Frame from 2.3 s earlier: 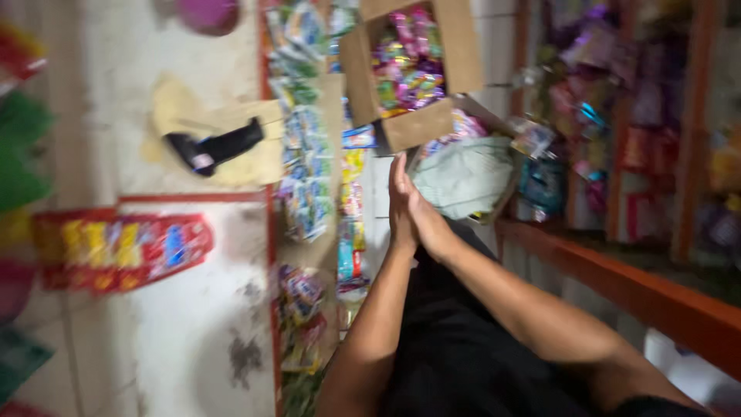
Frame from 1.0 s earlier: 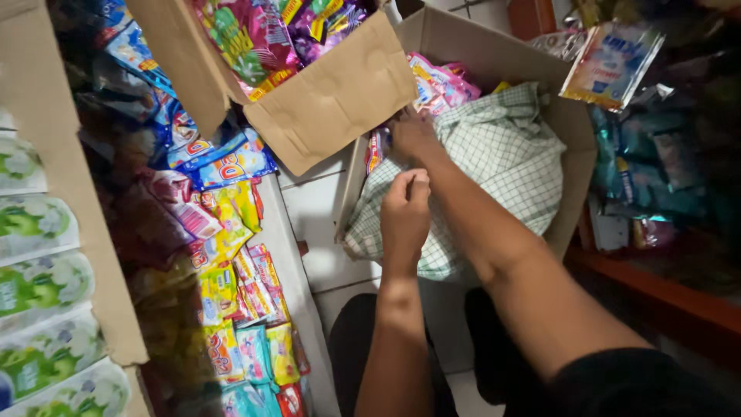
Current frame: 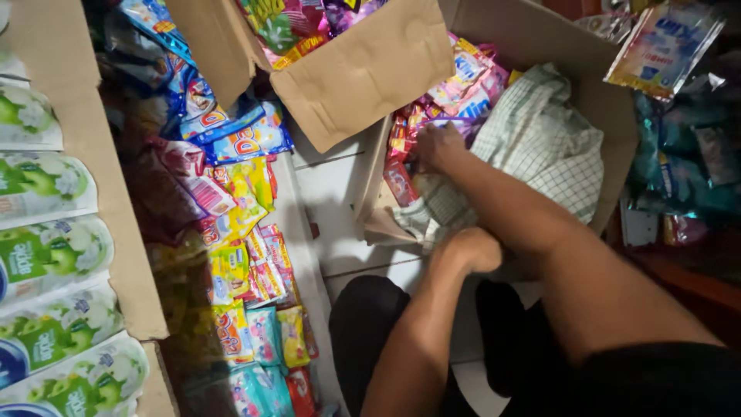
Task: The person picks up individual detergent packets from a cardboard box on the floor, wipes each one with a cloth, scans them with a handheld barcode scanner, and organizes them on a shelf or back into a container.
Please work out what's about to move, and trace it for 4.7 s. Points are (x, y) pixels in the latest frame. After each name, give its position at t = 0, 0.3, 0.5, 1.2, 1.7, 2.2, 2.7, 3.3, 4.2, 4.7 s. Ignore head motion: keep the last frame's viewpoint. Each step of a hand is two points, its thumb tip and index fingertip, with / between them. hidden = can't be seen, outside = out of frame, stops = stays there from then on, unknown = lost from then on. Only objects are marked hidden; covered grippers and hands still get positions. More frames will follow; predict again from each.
white and green checkered cloth: (538, 151) (538, 151) (538, 151) (538, 151) (538, 151) (538, 151) (519, 243) (501, 281) (462, 247) (475, 245)
red Klin detergent pouch: (399, 183) (399, 183) (399, 183) (399, 183) (399, 183) (399, 183) (399, 183) (399, 183) (399, 183) (353, 196)
red Klin detergent pouch: (405, 133) (405, 133) (404, 113) (505, 152) (498, 175) (448, 171) (445, 160) (529, 257) (401, 200) (401, 200)
left hand: (491, 256)/(492, 256) (485, 241)/(477, 239) (473, 248)/(471, 248) (451, 169)/(436, 175) (488, 164)/(460, 120) (458, 173)/(455, 149) (439, 149)/(455, 152) (515, 208)/(521, 214) (408, 188)/(402, 182) (380, 187)/(377, 190)
right hand: (422, 160)/(423, 154) (410, 139)/(417, 123) (416, 128)/(420, 98) (524, 108)/(514, 91) (506, 129)/(496, 92) (513, 143)/(525, 92) (560, 132)/(555, 113) (513, 179)/(514, 160) (528, 139)/(527, 128) (598, 120)/(597, 118)

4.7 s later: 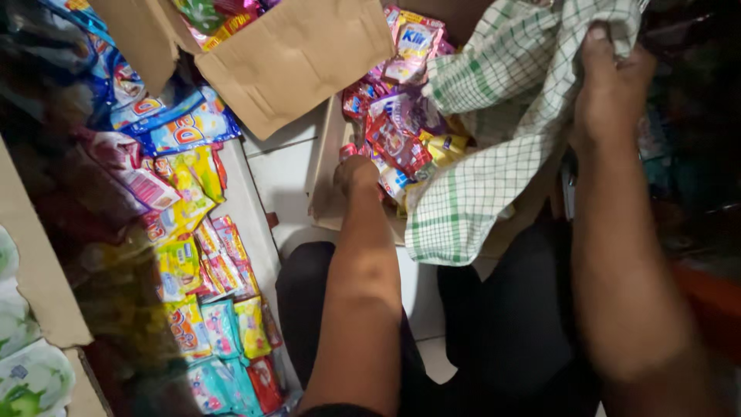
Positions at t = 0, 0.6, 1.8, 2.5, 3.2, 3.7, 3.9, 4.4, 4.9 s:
white and green checkered cloth: (515, 127) (557, 122) hidden hidden hidden hidden hidden hidden hidden
right hand: (597, 38)/(594, 39) (624, 53)/(619, 46) unknown

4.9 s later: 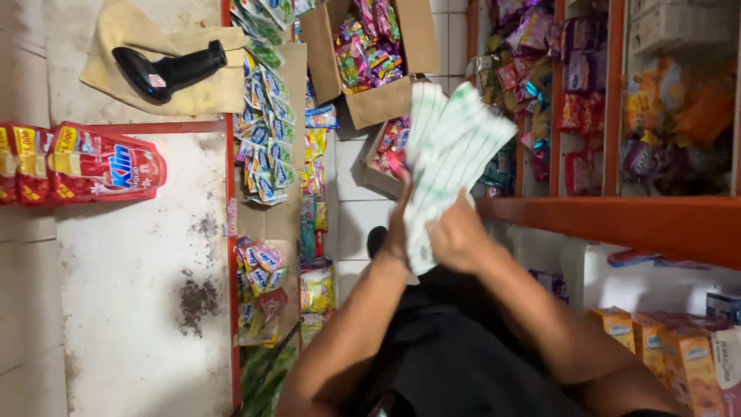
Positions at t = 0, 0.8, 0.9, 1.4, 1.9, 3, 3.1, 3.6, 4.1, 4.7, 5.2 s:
white and green checkered cloth: (449, 156) (458, 144) (458, 173) (480, 193) (430, 175) (476, 162) (456, 194) (462, 197) (446, 176) (445, 180) (478, 182)
red Klin detergent pouch: (398, 186) (421, 182) (411, 174) (401, 178) (375, 142) (434, 167) (423, 165) (412, 163) (395, 150) (395, 146) (380, 198)
left hand: (401, 180)/(447, 164) (428, 193)/(438, 166) (414, 184)/(432, 162) (373, 161)/(411, 134) (370, 154)/(429, 135) (439, 177)/(449, 155) (424, 172)/(441, 150) (411, 177)/(430, 158) (391, 154)/(430, 139) (381, 145)/(424, 132) (348, 181)/(362, 170)
right hand: (424, 217)/(414, 173) (433, 192)/(428, 165) (445, 197)/(434, 175) (510, 175)/(492, 158) (406, 252)/(393, 222) (447, 183)/(453, 158) (448, 195)/(437, 185) (425, 256)/(418, 230) (405, 248)/(400, 221) (425, 248)/(413, 225) (538, 121)/(526, 130)

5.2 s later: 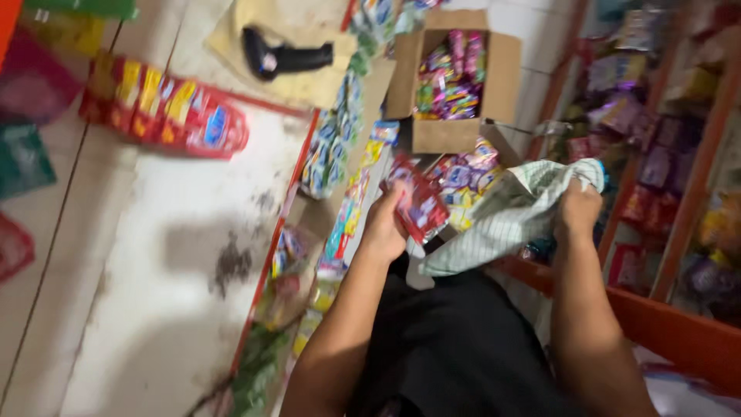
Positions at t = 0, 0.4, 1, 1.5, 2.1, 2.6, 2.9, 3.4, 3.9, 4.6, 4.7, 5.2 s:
white and green checkered cloth: (509, 214) (424, 196) stops
red Klin detergent pouch: (417, 203) (317, 215) (223, 355) (153, 353) (154, 356) (188, 337) (218, 328) (210, 356) (243, 386) outside outside outside
black handheld barcode scanner: (284, 56) (284, 56) (139, 137) (225, 174) (302, 253) (175, 100) (172, 46) (163, 24) outside stops
left hand: (392, 179)/(406, 173) (309, 221)/(310, 202) (199, 405)/(207, 328) (143, 379)/(145, 310) (140, 394)/(146, 312) (187, 348)/(178, 318) (203, 345)/(200, 323) (178, 363)/(187, 317) (199, 383)/(261, 355) outside outside outside
right hand: (578, 169)/(565, 176) (436, 146)/(448, 146) (152, 149)/(132, 118) (240, 213)/(225, 197) (322, 283)/(311, 280) (210, 135)/(190, 115) (182, 76)/(183, 44) (193, 55)/(165, 13) (206, 315)/(208, 316) outside outside outside

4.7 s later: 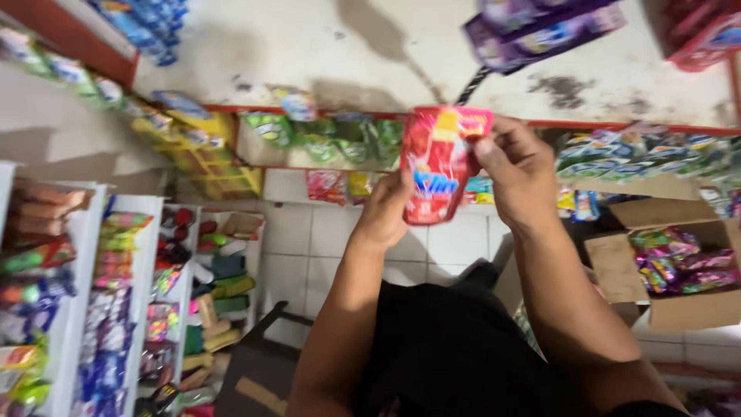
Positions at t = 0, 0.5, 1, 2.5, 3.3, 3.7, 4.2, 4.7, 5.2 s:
red Klin detergent pouch: (440, 164) (380, 160) (335, 14) outside stops
open cardboard box of Klin pouches: (680, 245) (680, 245) (680, 245) (680, 245) (680, 245) (680, 245) (680, 245) (531, 319) (529, 321)
left hand: (408, 169)/(436, 159) (326, 163)/(344, 165) (274, 20)/(273, 8) outside (591, 292)/(596, 289) (606, 341)/(604, 337) (503, 312)/(511, 307) (498, 298)/(498, 297) (480, 298)/(478, 297)
right hand: (484, 146)/(480, 131) (372, 153)/(370, 158) outside outside (600, 315)/(604, 313) (595, 351)/(593, 352) (498, 317)/(499, 322) (485, 316)/(488, 317) (473, 321)/(474, 320)

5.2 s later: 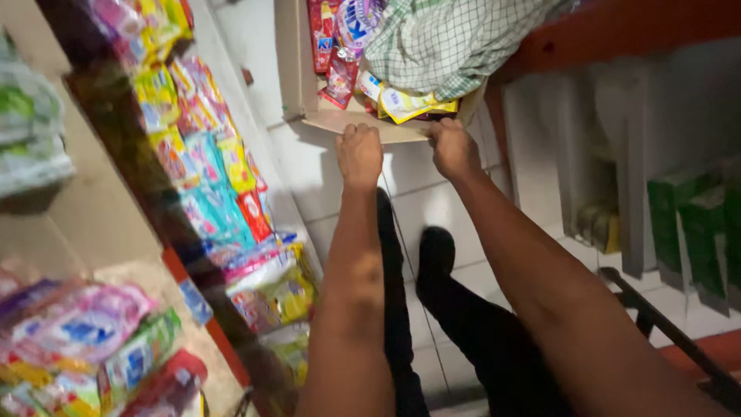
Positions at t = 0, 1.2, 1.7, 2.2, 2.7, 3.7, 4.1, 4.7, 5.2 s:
white and green checkered cloth: (452, 41) (452, 179) (464, 240) (462, 246) (454, 266) hidden hidden hidden hidden
red Klin detergent pouch: (339, 79) (339, 79) (375, 217) (384, 238) (397, 268) hidden hidden hidden hidden
open cardboard box of Klin pouches: (388, 58) (411, 211) (271, 405) stops
left hand: (373, 141)/(373, 142) (396, 259)/(394, 255) (376, 223)/(369, 214) (380, 219)/(375, 214) (369, 241)/(393, 249) unknown
right hand: (434, 143)/(429, 138) (463, 207)/(468, 200) (487, 260)/(489, 262) (468, 271)/(466, 261) (465, 282)/(452, 272) unknown

